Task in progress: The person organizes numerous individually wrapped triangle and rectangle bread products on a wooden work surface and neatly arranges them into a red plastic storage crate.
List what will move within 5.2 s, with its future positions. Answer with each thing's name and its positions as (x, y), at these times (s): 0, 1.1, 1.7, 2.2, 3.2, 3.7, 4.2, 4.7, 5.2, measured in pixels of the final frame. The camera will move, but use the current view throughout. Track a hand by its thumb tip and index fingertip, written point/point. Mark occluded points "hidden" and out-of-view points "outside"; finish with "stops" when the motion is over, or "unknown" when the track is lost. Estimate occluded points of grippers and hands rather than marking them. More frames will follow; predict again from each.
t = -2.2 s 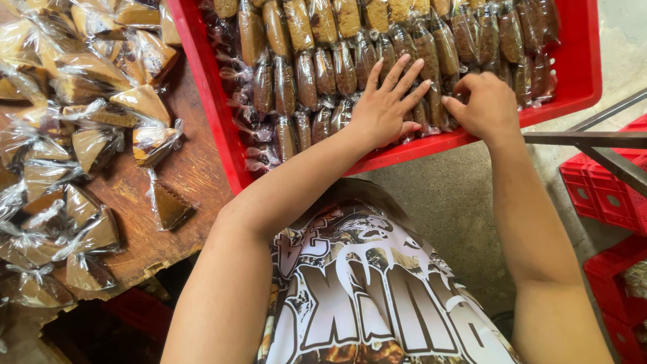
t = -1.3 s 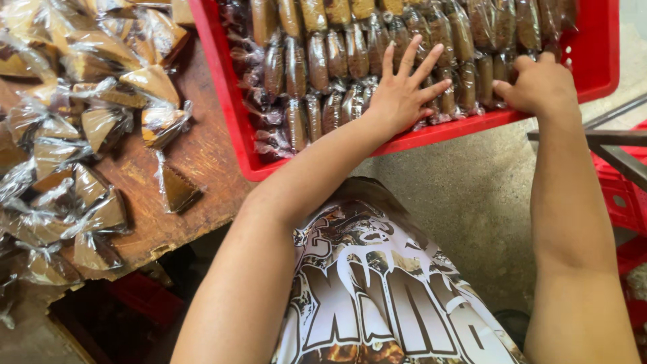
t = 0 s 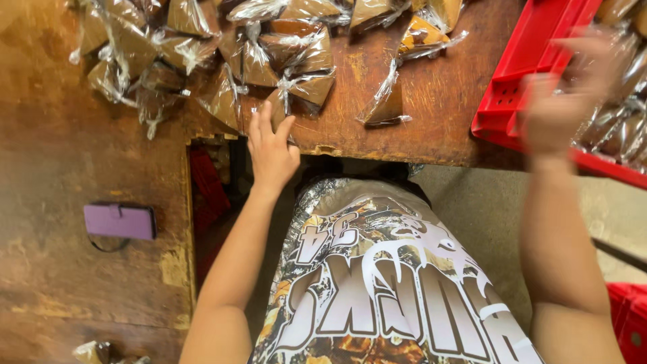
wrapped brown triangle bread: (385, 104) (416, 121) (387, 104) (387, 104) (392, 114) (411, 158) (631, 136) (571, 133) (586, 152)
wrapped brown triangle bread: (276, 105) (388, 118) (382, 123) (378, 128) (377, 124) (379, 157) (594, 136) (541, 130) (566, 148)
wrapped brown triangle bread: (311, 89) (311, 89) (308, 113) (297, 113) (329, 87) (341, 79) (407, 99) (468, 117) (524, 133)
wrapped brown triangle bread: (313, 53) (313, 53) (301, 57) (340, 95) (345, 99) (352, 92) (421, 109) (484, 125) (542, 139)
left hand: (295, 143)/(292, 117) (376, 130)/(369, 108) (324, 125)/(314, 105) (302, 105)/(279, 73) (342, 126)/(354, 84) (363, 114)/(370, 70) (525, 130)/(577, 118) (524, 147)/(557, 101) (363, 59)/(352, 28)

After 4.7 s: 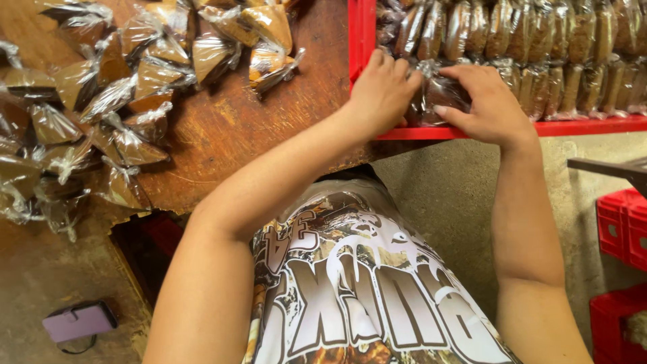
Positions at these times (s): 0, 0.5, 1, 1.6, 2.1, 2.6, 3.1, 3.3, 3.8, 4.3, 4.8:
wrapped brown triangle bread: (450, 96) (449, 117) stops
wrapped brown triangle bread: (433, 98) (432, 119) stops
wrapped brown triangle bread: (364, 107) (424, 104) stops
wrapped brown triangle bread: (383, 109) (445, 104) stops
wrapped dark brown triangle bread: (150, 122) (150, 122) (203, 158) (232, 167) (234, 163) (254, 163) (269, 154) (266, 158) (264, 161) stops
wrapped golden brown triangle bread: (214, 58) (214, 58) (214, 79) (236, 124) (279, 151) (277, 156) (281, 142) (279, 147) (276, 148) stops
wrapped brown triangle bread: (136, 149) (136, 149) (136, 149) (136, 149) (136, 149) (136, 149) (167, 171) (219, 171) (217, 167) (219, 173) (207, 162)
wrapped orange-brown triangle bread: (152, 101) (152, 101) (152, 101) (152, 101) (152, 101) (152, 101) (152, 101) (152, 101) (154, 125) (157, 146) (165, 143)
left hand: (401, 127)/(411, 76) (222, 96)/(196, 73) (234, 167)/(218, 153) (249, 173)/(241, 158) (243, 169)/(226, 147) (192, 166)/(174, 149) (187, 176)/(164, 165) (209, 170)/(199, 159) (182, 126)/(160, 116) (211, 189)/(206, 160) (193, 145)/(179, 135)
right hand: (443, 116)/(445, 74) (330, 109)/(325, 93) (233, 93)/(211, 65) (249, 140)/(233, 120) (285, 170)/(286, 156) (275, 178)/(271, 147) (285, 176)/(271, 144) (285, 177)/(268, 147) stops

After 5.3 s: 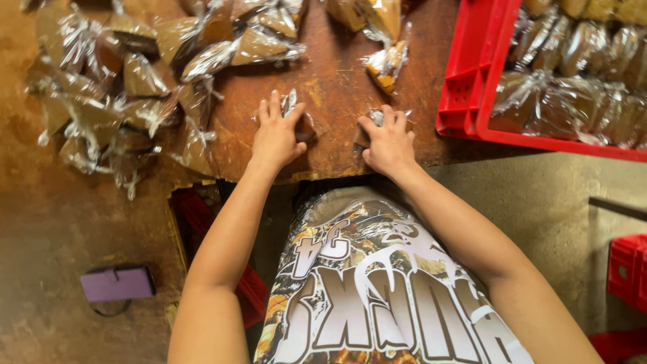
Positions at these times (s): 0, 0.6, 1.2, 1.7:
wrapped dark brown triangle bread: (370, 127) (439, 175) outside outside
wrapped golden brown triangle bread: (382, 120) (451, 183) outside outside
wrapped brown triangle bread: (302, 121) (305, 110) outside outside
wrapped orange-brown triangle bread: (288, 109) (298, 100) outside outside
left hand: (302, 150)/(303, 104) (309, 127)/(297, 91) outside (644, 155)/outside
right hand: (370, 155)/(361, 121) (448, 209)/(436, 170) outside outside

